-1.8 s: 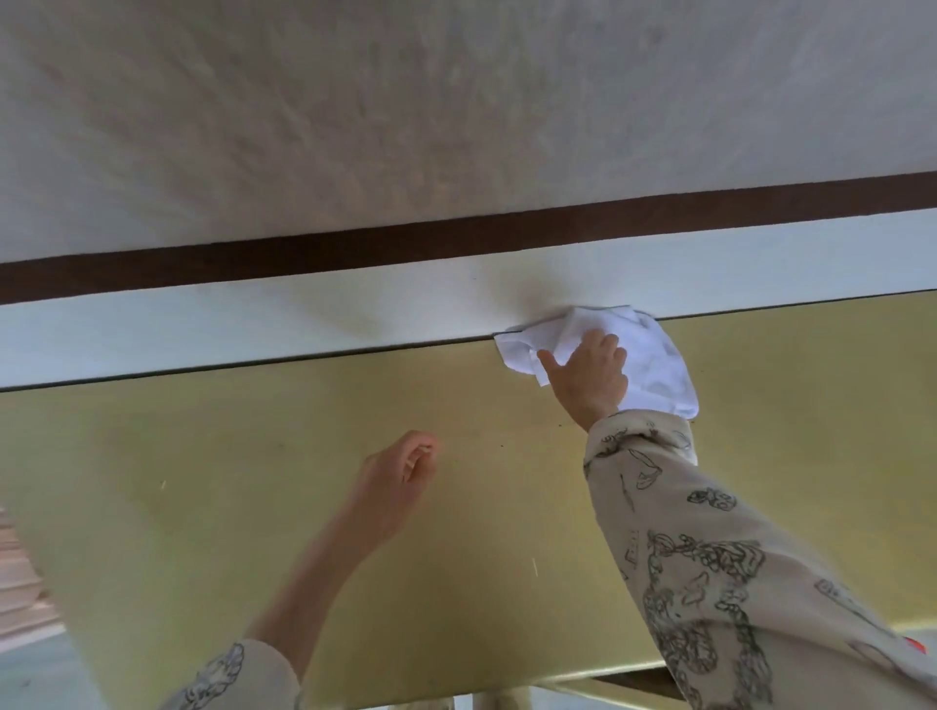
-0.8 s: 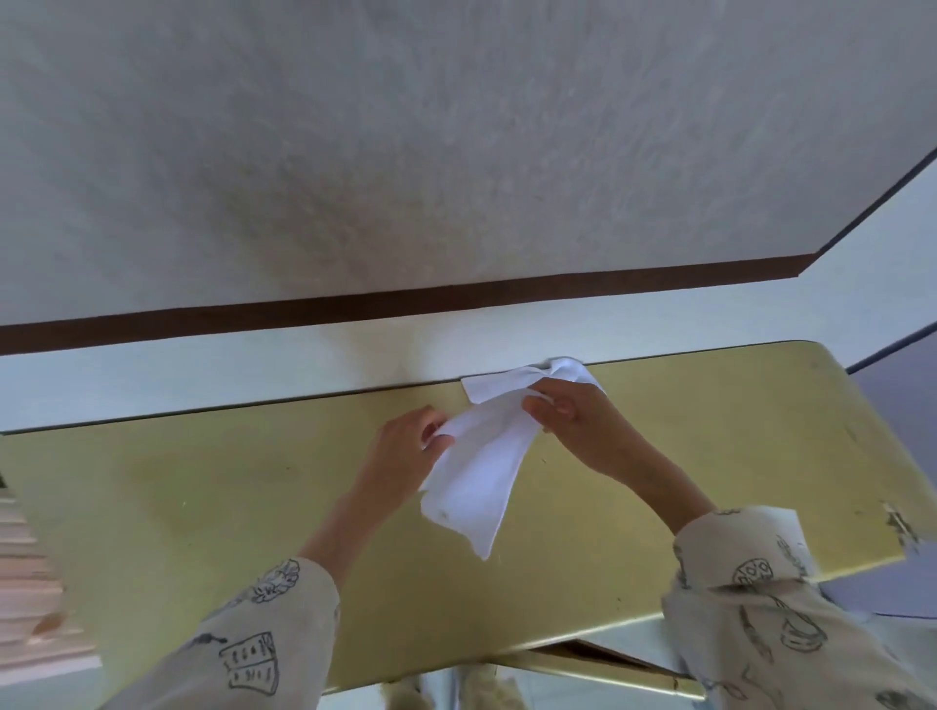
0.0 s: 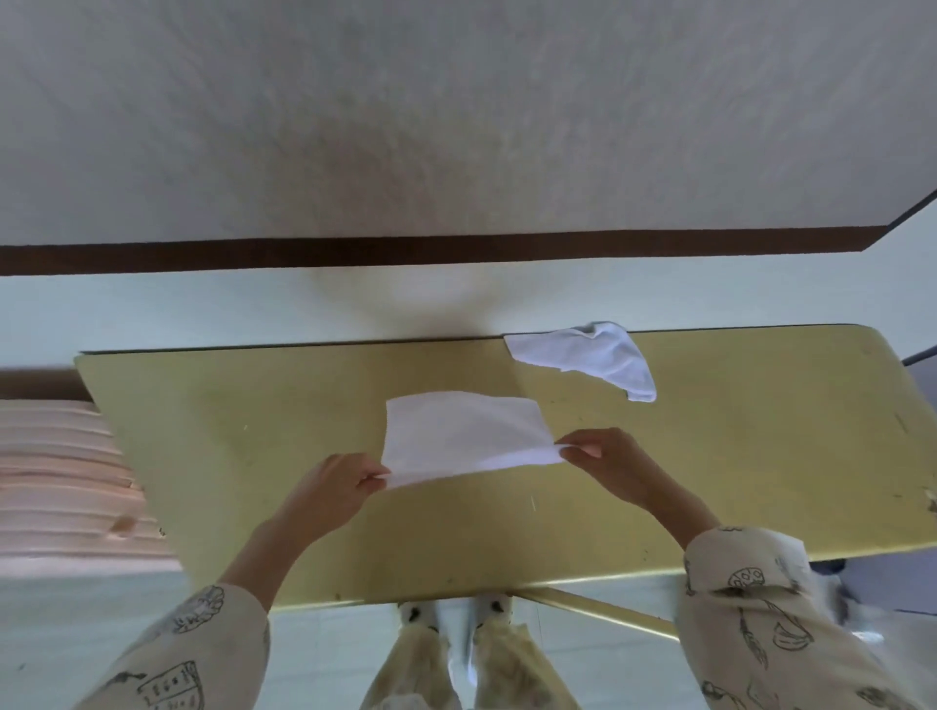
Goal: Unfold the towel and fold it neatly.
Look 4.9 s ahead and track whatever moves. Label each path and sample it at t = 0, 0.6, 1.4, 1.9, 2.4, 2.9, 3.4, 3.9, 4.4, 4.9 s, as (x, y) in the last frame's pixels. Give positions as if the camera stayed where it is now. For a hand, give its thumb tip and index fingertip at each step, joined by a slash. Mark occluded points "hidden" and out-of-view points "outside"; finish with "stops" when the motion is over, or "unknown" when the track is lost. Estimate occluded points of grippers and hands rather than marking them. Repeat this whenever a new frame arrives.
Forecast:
small white towel: (468, 436) (455, 478) (453, 467) stops
left hand: (379, 474)/(386, 471) (378, 470)/(379, 471) (378, 442)/(375, 448) (425, 440)/(424, 436) (431, 434)/(429, 435) (426, 428)/(427, 433) (412, 429)/(421, 438) (395, 460)/(423, 430) (417, 478)/(409, 446) (413, 469)/(385, 439)
right hand: (563, 449)/(551, 450) (527, 450)/(528, 461) (517, 429)/(521, 430) (474, 441)/(472, 436) (471, 425)/(472, 429) (473, 425)/(472, 427) (492, 426)/(493, 429) (519, 425)/(502, 411) (470, 472)/(474, 437) (467, 480)/(473, 441)

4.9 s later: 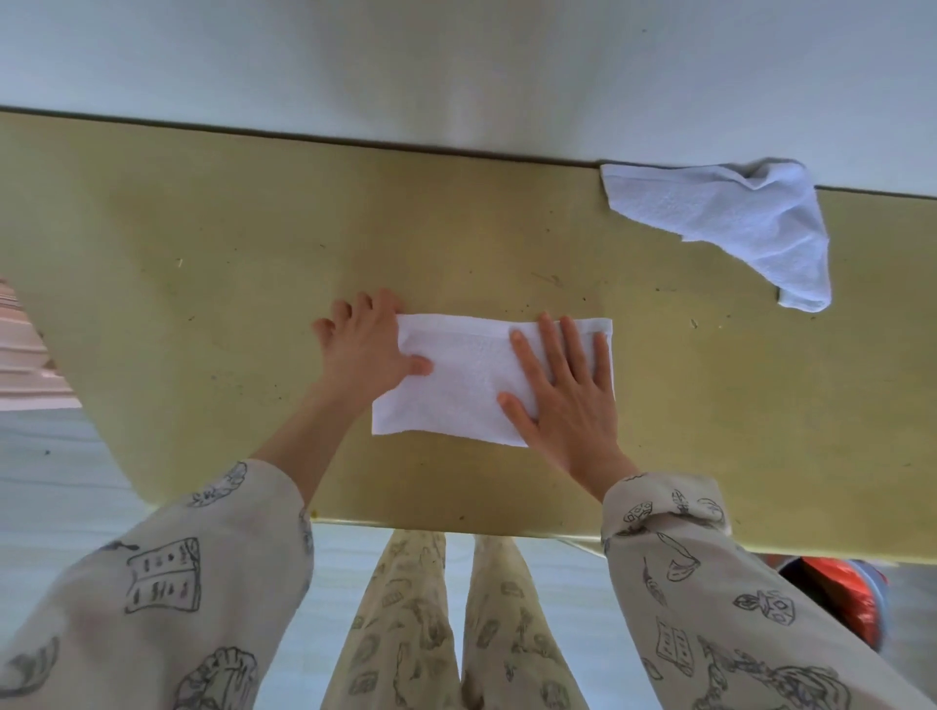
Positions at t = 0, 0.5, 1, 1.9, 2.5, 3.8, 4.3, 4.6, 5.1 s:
small white towel: (490, 379) (489, 383) (492, 382) (540, 378) (553, 368) (557, 375) (557, 379) (564, 381) (550, 380)
left hand: (428, 359)/(390, 308) (414, 376)/(348, 371) (412, 377)/(393, 379) (477, 320)/(473, 318) (601, 351)/(592, 326) (516, 432)/(541, 420) (515, 439)/(541, 430) (526, 414)/(554, 402) (529, 390)/(521, 333)
right hand: (505, 388)/(521, 331) (506, 389)/(521, 332) (506, 390)/(520, 332) (637, 347)/(611, 335) (634, 371)/(613, 359) (611, 399)/(605, 400) (615, 405)/(606, 399) (624, 387)/(629, 367) (573, 386)/(584, 337)

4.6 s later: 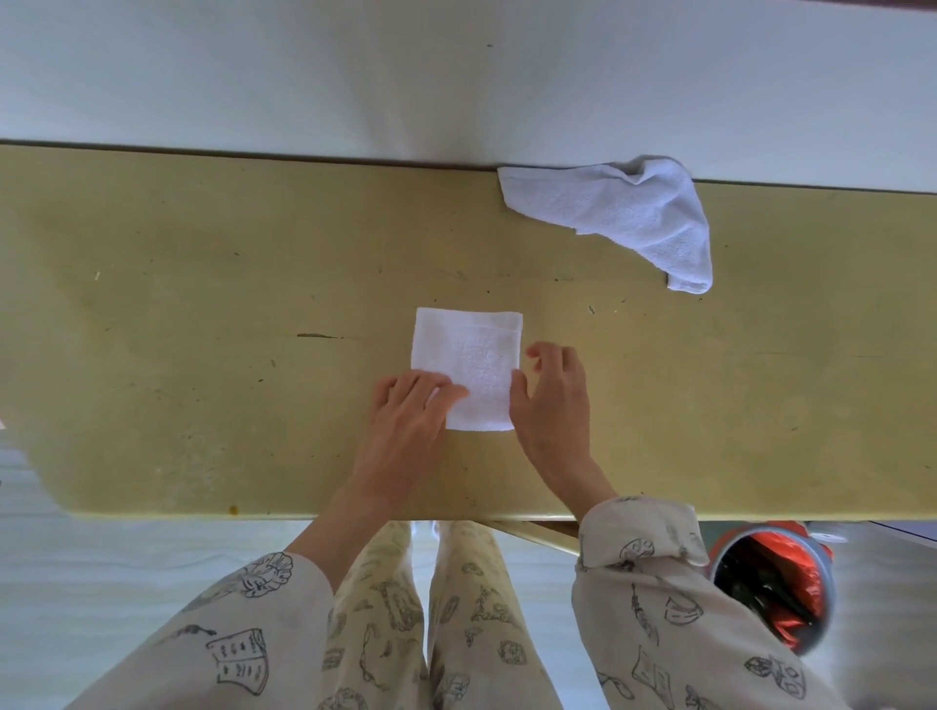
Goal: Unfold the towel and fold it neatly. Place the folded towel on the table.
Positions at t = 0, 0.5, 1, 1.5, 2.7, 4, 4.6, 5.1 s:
small white towel: (467, 367) (463, 368) (461, 368) (464, 368) outside hidden hidden hidden
left hand: (432, 401)/(457, 387) (442, 380)/(435, 327) (429, 362)/(391, 361) (438, 358)/(429, 363) outside unknown
right hand: (522, 370)/(529, 351) (483, 373)/(493, 327) (481, 372)/(494, 326) (481, 372)/(492, 329) outside unknown

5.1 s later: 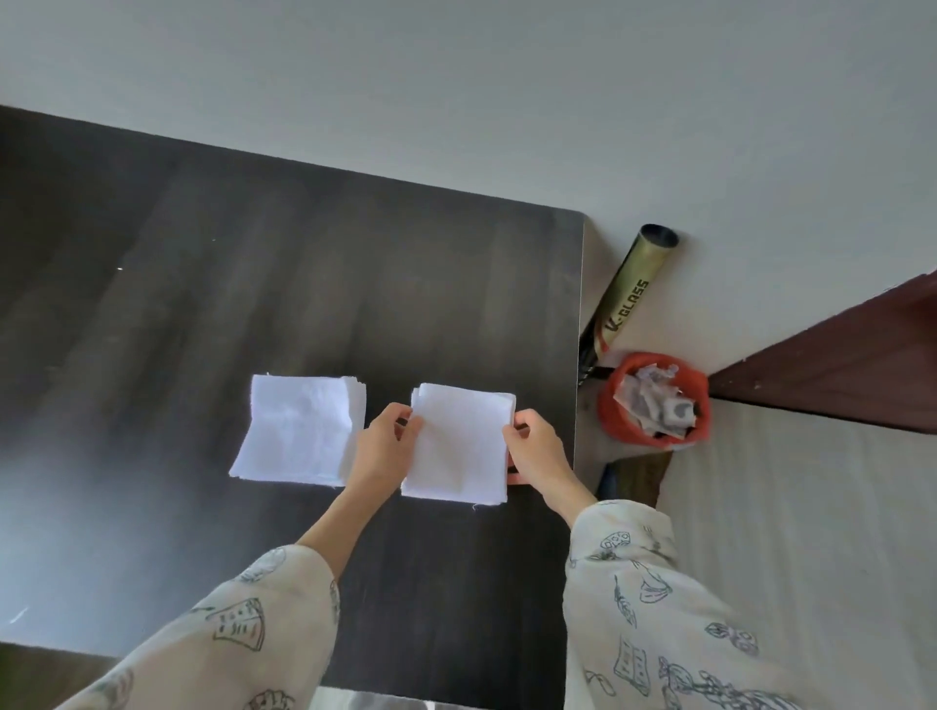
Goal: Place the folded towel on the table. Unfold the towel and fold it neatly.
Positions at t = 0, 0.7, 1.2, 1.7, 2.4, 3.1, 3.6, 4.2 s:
small white towel: (458, 444) (461, 441) (456, 441) (466, 470) hidden hidden hidden hidden
left hand: (415, 412)/(414, 413) (414, 429)/(418, 404) (452, 444)/(447, 406) (576, 512)/(575, 453) outside unknown
right hand: (508, 427)/(503, 427) (512, 414)/(517, 397) (473, 441)/(481, 412) (678, 548)/(688, 510) unknown

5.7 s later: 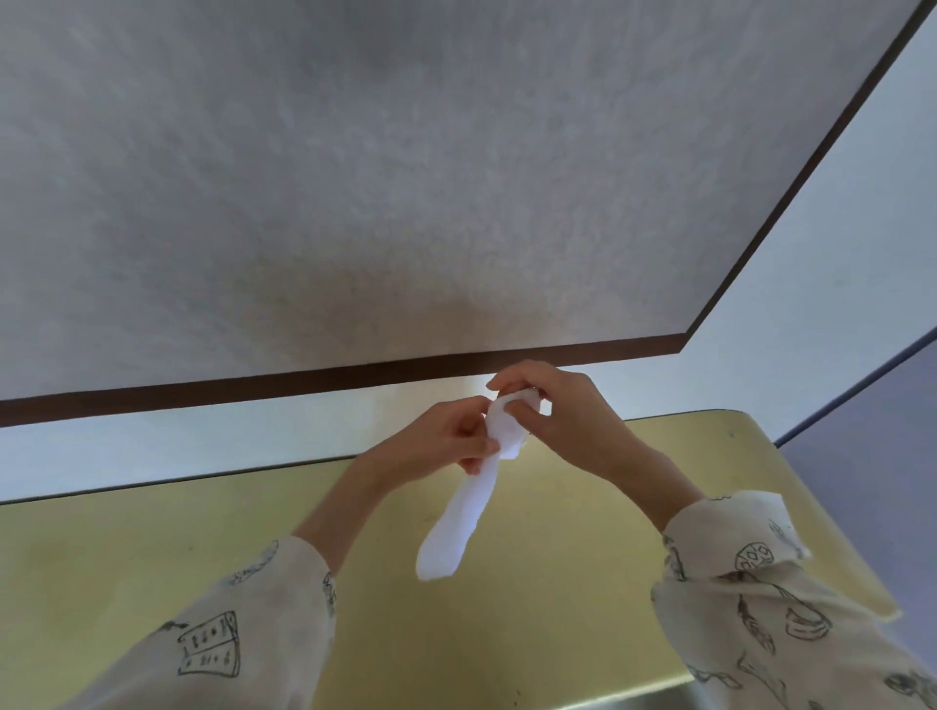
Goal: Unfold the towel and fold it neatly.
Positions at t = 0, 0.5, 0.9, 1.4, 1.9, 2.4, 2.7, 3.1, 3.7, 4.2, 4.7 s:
small white towel: (471, 490) (451, 450) (423, 422) (429, 575) (429, 566) (432, 566) (431, 566) (432, 568) (434, 566) (429, 560) (427, 563)
left hand: (499, 447)/(509, 431) (364, 426)/(353, 424) (317, 420)/(319, 416) (340, 618)/(344, 620) (355, 528)/(352, 530) (357, 522)/(354, 527) (358, 523)/(350, 519) (410, 526)/(416, 523) (420, 506)/(422, 508) (390, 548)/(406, 524) (364, 550)/(363, 527)
right hand: (514, 401)/(488, 388) (511, 375)/(505, 375) (515, 386)/(513, 387) (510, 580)/(507, 580) (495, 516)/(492, 516) (494, 510)/(498, 513) (495, 506)/(505, 508) (456, 519)/(457, 517) (464, 508)/(458, 506) (447, 536)/(445, 514) (439, 561)/(448, 521)

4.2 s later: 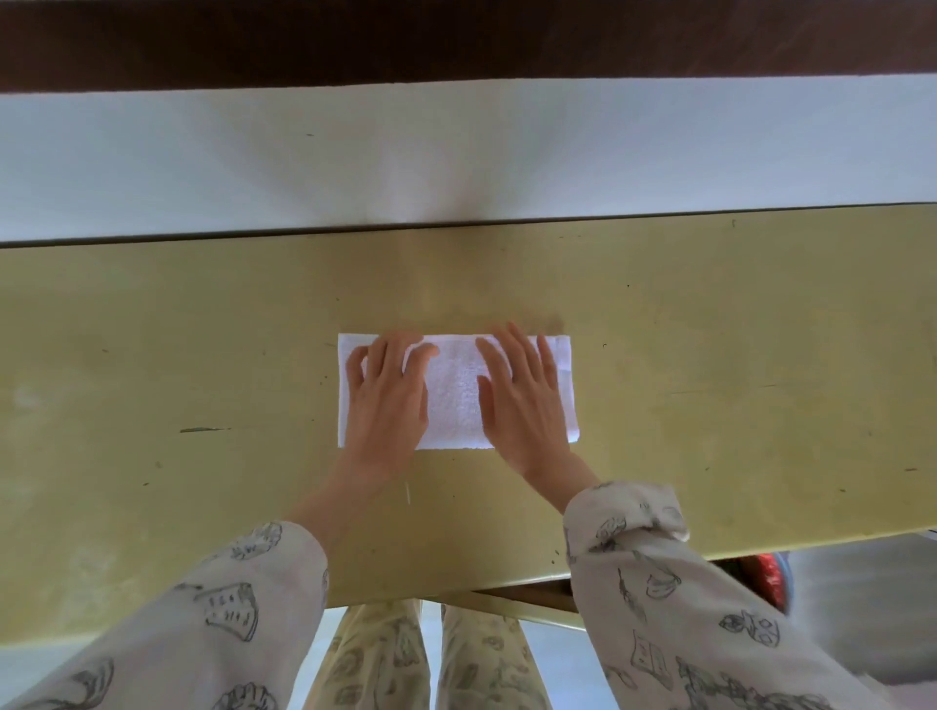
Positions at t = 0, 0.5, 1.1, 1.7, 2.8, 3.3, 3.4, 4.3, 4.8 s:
small white towel: (457, 392) (451, 391) (454, 391) (455, 393) (526, 383) (524, 388) stops
left hand: (402, 379)/(425, 349) (364, 379)/(362, 341) (355, 350)/(347, 332) (347, 352)/(341, 354) (540, 363)/(560, 357) (477, 437)/(490, 381) (473, 433)/(487, 381) (445, 438)/(479, 370) (494, 435)/(516, 387)
right hand: (486, 373)/(485, 340) (470, 396)/(486, 344) (469, 395)/(486, 343) (468, 393)/(482, 342) (562, 376)/(552, 381) (570, 383)/(572, 389) (571, 383)/(571, 385) (577, 386)/(572, 386) (573, 385)/(567, 372)

